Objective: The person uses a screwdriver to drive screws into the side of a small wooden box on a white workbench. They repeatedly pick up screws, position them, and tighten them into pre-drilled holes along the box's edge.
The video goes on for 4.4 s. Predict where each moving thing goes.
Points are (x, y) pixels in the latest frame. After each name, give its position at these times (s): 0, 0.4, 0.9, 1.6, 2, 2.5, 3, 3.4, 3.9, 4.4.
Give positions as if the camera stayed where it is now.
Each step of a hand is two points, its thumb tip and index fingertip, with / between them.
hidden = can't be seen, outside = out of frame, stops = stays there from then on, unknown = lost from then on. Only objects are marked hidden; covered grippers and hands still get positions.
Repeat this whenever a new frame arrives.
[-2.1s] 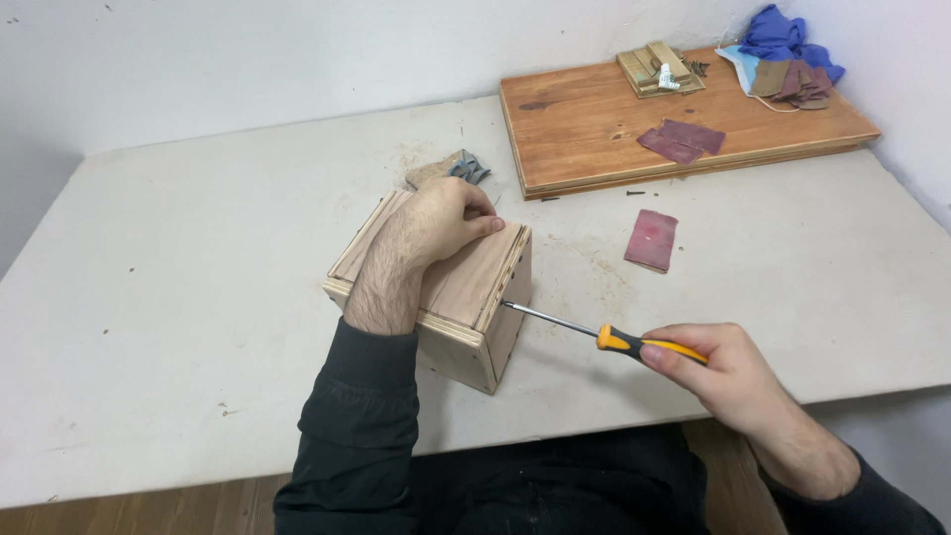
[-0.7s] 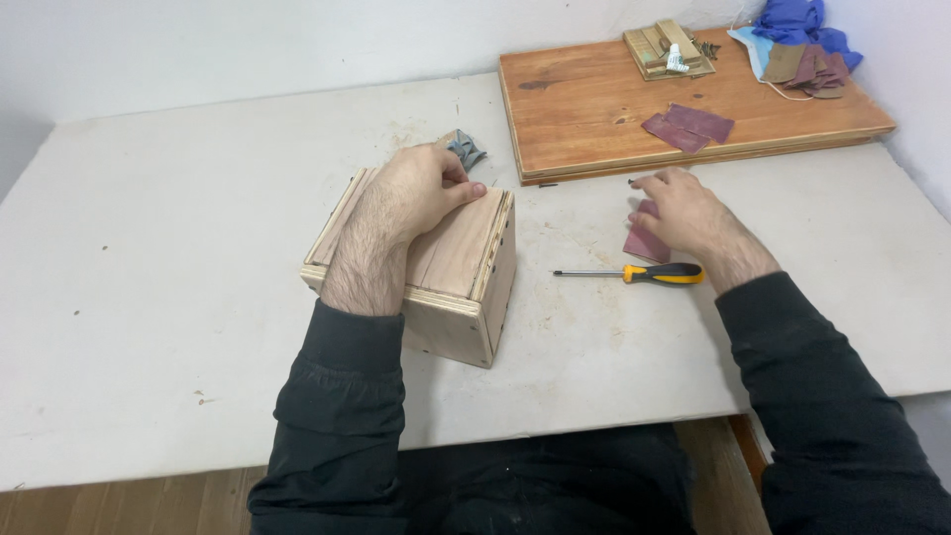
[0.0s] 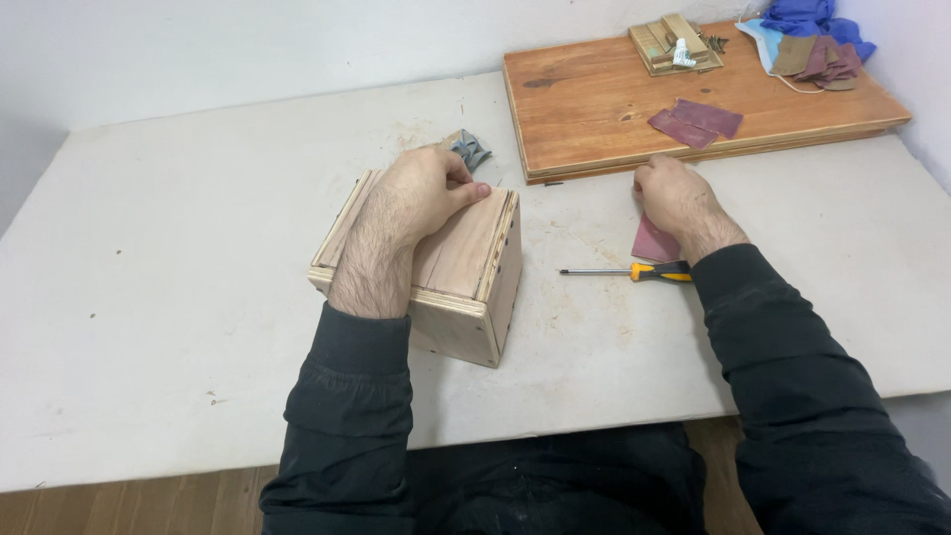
small black screw: (641, 177) (641, 177) hidden hidden hidden (509, 290) (498, 298) stops
right hand: (641, 195)/(641, 188) (587, 212)/(578, 208) (531, 208)/(529, 214) (563, 223)/(550, 218) (562, 230)/(545, 225) (513, 302)/(519, 304) (505, 303)/(508, 308) (495, 305)/(502, 292) (498, 297)/(497, 304) (501, 299)/(499, 299)

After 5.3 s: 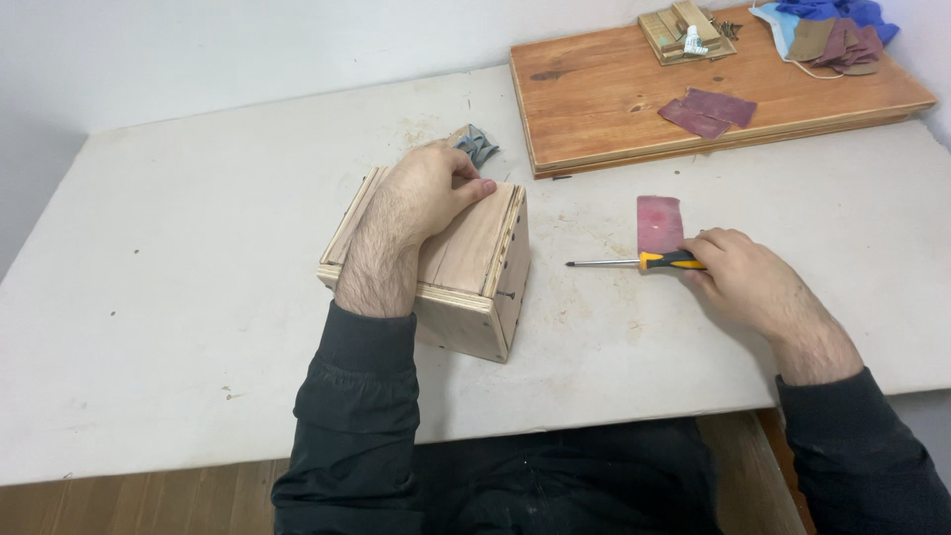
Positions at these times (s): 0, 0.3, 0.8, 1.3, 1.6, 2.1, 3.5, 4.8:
yellow and black screwdriver: (651, 262) (660, 273) (639, 314) (636, 314) (634, 319) stops
right hand: (689, 274)/(685, 253) (704, 298)/(714, 265) (695, 337)/(699, 305) (691, 338)/(696, 303) (705, 353)/(707, 333) (692, 351)/(707, 316) (699, 371)/(727, 325) (709, 375)/(724, 324)

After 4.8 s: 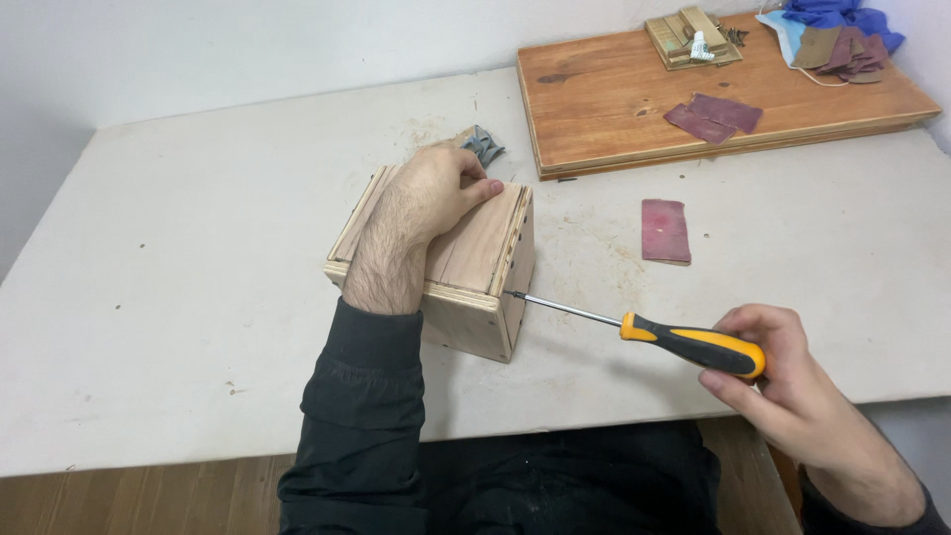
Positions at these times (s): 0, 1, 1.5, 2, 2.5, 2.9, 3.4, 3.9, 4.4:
right hand: (714, 378)/(729, 327) (704, 367)/(717, 327) (708, 374)/(720, 339) (713, 344)/(694, 325) (709, 371)/(719, 336) (714, 363)/(732, 322) (709, 349)/(693, 320) (705, 373)/(708, 331) (705, 356)/(733, 323)

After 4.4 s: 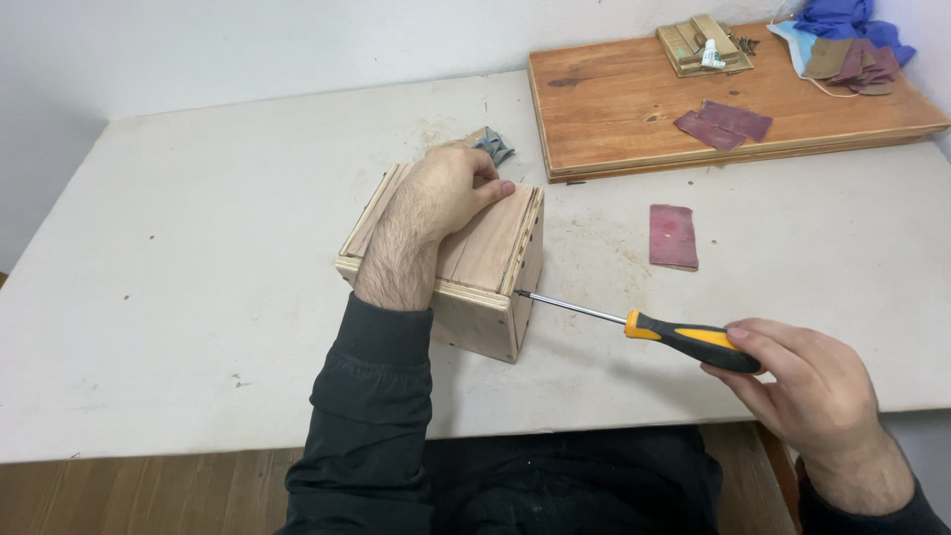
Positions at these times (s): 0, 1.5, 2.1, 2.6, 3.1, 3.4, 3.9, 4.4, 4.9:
right hand: (711, 361)/(740, 329) (711, 376)/(726, 339) (708, 379)/(734, 335) (711, 370)/(735, 329) (715, 359)/(702, 320) (701, 373)/(719, 330) (709, 376)/(704, 326) (713, 378)/(719, 326) (713, 380)/(720, 326)

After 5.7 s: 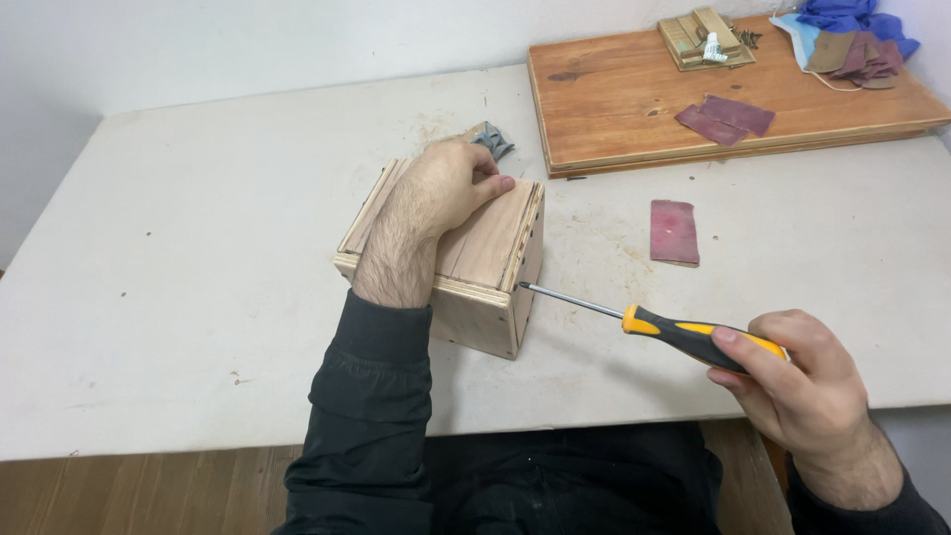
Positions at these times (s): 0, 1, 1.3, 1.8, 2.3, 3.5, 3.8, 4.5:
yellow and black screwdriver: (637, 320) (637, 322) (633, 328) (633, 325) (631, 325) (630, 327) (629, 326) (683, 314)
small plywood box: (447, 259) (447, 258) (447, 258) (446, 259) (447, 257) (447, 260) (447, 260) (415, 292)
left hand: (513, 181)/(492, 184) (512, 181)/(491, 185) (512, 180)/(490, 184) (532, 195)/(499, 184) (533, 192)/(498, 186) (535, 192)/(497, 185) (534, 194)/(497, 187) (506, 255)/(440, 229)
right hand: (721, 363)/(726, 333) (715, 369)/(726, 320) (690, 387)/(699, 320) (670, 356)/(700, 328) (658, 364)/(686, 326) (654, 356)/(675, 327) (663, 334)/(663, 357) (716, 332)/(710, 329)

